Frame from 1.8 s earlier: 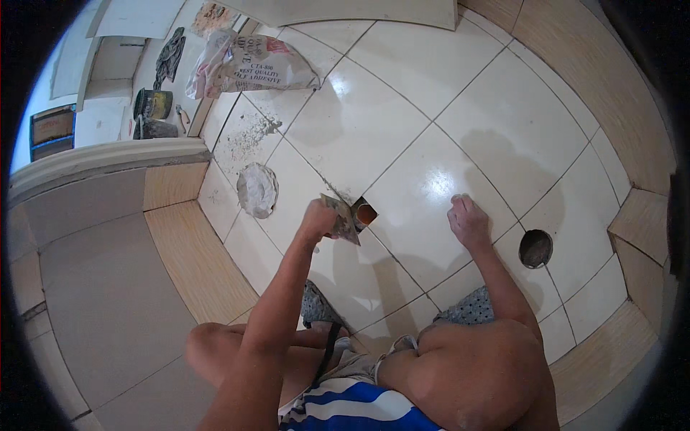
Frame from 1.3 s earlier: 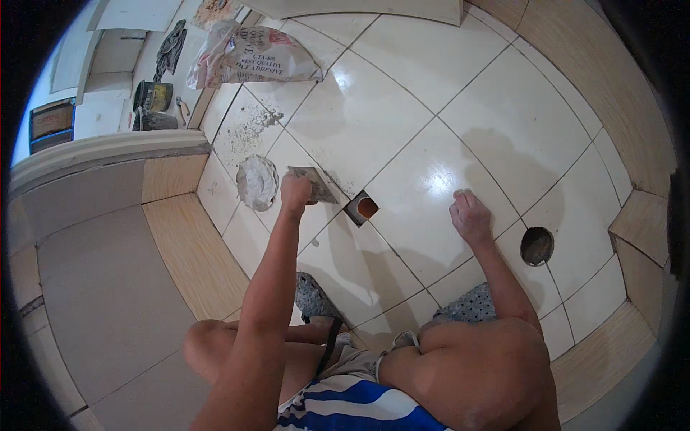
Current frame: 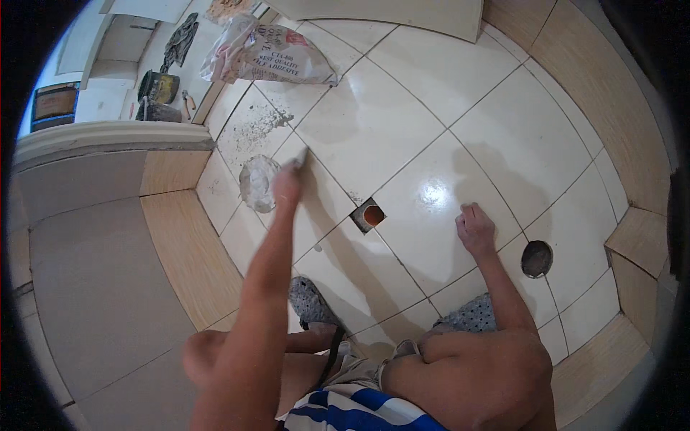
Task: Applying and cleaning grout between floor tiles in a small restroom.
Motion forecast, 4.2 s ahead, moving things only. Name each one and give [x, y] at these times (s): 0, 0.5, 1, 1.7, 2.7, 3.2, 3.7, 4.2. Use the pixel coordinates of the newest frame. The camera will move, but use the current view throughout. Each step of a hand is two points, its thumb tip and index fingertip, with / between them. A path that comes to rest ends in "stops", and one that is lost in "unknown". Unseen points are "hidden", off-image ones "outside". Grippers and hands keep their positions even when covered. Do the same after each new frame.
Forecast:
flat metal scraper: [301, 159] [324, 167] [323, 169] [325, 174] [306, 212] [452, 251] [503, 303] [508, 296]
dirty white rag: [258, 183] [258, 183] [258, 183] [258, 183] [258, 183] [247, 187] [354, 251] [223, 190]
left hand: [293, 174]/[293, 161] [314, 176]/[322, 173] [311, 177]/[323, 174] [319, 189]/[330, 186] [308, 209]/[306, 203] [297, 196]/[284, 170] [345, 257]/[351, 244] [235, 199]/[228, 187]
right hand: [457, 214]/[459, 207] [462, 216]/[464, 208] [461, 216]/[464, 209] [462, 217]/[464, 208] [445, 222]/[450, 202] [457, 265]/[464, 251] [502, 311]/[512, 310] [502, 303]/[517, 297]

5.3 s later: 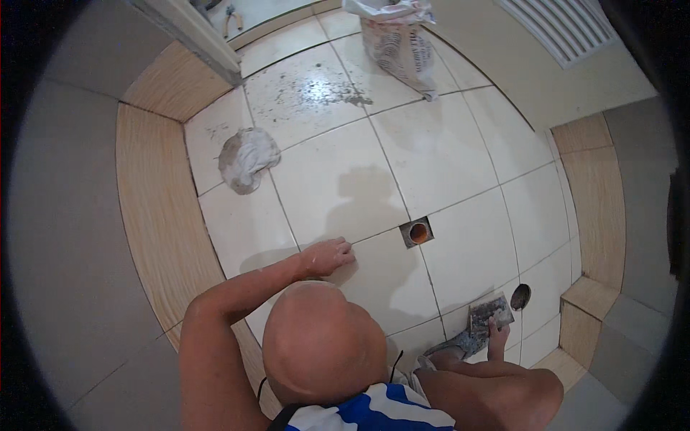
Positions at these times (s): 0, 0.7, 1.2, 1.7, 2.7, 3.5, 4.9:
flat metal scraper: [491, 312] [494, 316] [513, 241] [370, 202] [289, 200] [289, 179] [285, 195]
dirty white rag: [249, 159] [244, 153] [300, 212] [239, 206] [225, 194] stops
left hand: [342, 267]/[352, 261] [250, 161]/[237, 143] [309, 231]/[312, 211] [252, 216]/[240, 201] [240, 188]/[227, 178] stops
right hand: [494, 319]/[497, 318] [496, 317]/[499, 314] [515, 247]/[514, 238] [371, 228]/[377, 196] [290, 211]/[296, 187] [283, 174]/[288, 157] [286, 203]/[288, 181]

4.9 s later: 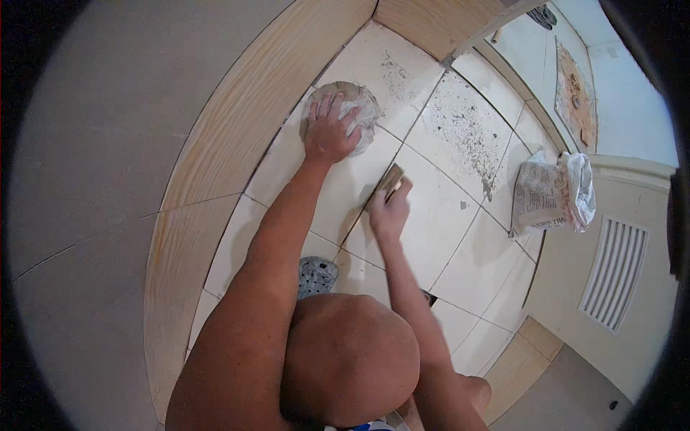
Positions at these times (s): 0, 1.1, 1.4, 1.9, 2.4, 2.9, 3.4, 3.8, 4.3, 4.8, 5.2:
flat metal scraper: [387, 184] [492, 252] [501, 295] [486, 306] [450, 277] [459, 274] [455, 268] [438, 274] [481, 245] [426, 132] [355, 63]
dirty white rag: [341, 117] [381, 194] [475, 120] [464, 161] [418, 219] [378, 68] [419, 65] [349, 29] [389, 54] [383, 106] [392, 112]
left hand: [358, 129]/[358, 107] [373, 205]/[389, 196] [460, 127]/[467, 118] [456, 159]/[467, 156] [414, 232]/[427, 221] [376, 86]/[381, 73] [407, 71]/[410, 58] [381, 53]/[380, 45] [394, 66]/[393, 51] [398, 125]/[397, 107] [398, 135]/[399, 117]
right hand: [382, 191]/[400, 178] [491, 258]/[509, 254] [502, 300]/[517, 301] [483, 311]/[498, 313] [447, 284]/[458, 277] [458, 281]/[471, 276] [453, 277]/[465, 271] [447, 294]/[458, 290] [483, 257]/[486, 252] [441, 130]/[446, 132] [364, 62]/[379, 56]

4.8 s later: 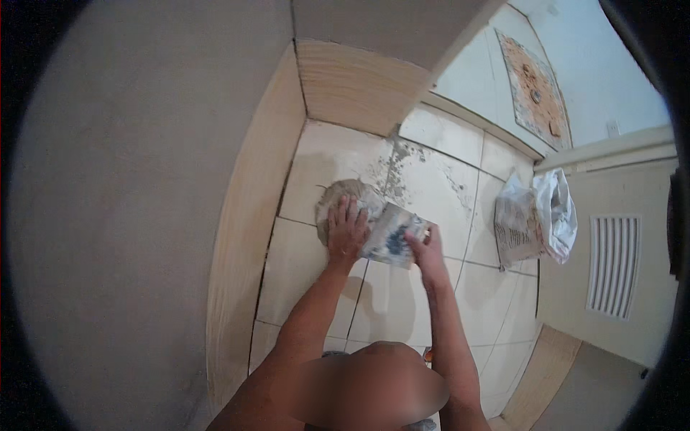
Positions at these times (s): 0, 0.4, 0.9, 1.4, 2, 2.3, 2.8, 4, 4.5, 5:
flat metal scraper: [395, 236] [306, 183] [302, 172] [339, 151] [361, 159] [356, 158] [329, 149] [400, 144] [410, 152] [397, 143]
right hand: [408, 231]/[415, 225] [314, 180]/[327, 163] [310, 161]/[325, 148] [345, 142]/[362, 139] [373, 152]/[384, 155] [371, 151]/[385, 150] [359, 138]/[375, 146] [405, 129]/[411, 123] [411, 138]/[413, 129] [405, 148]/[399, 137]

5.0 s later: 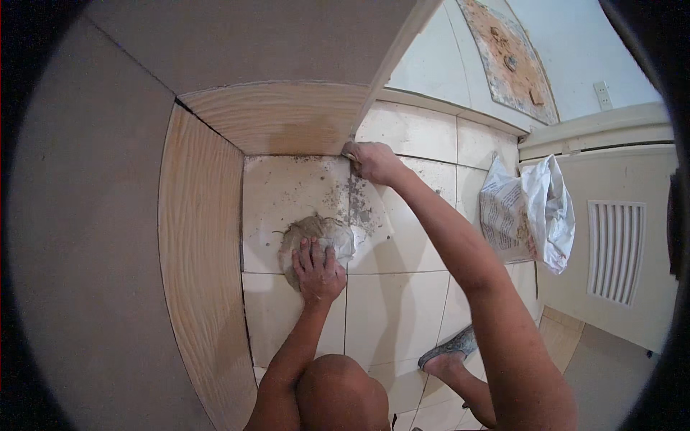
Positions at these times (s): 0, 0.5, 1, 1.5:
flat metal scraper: [350, 156] [362, 149] [387, 145] [368, 158]
right hand: [361, 161]/[352, 149] [371, 157]/[368, 142] [368, 153]/[362, 135] [359, 169]/[349, 151]

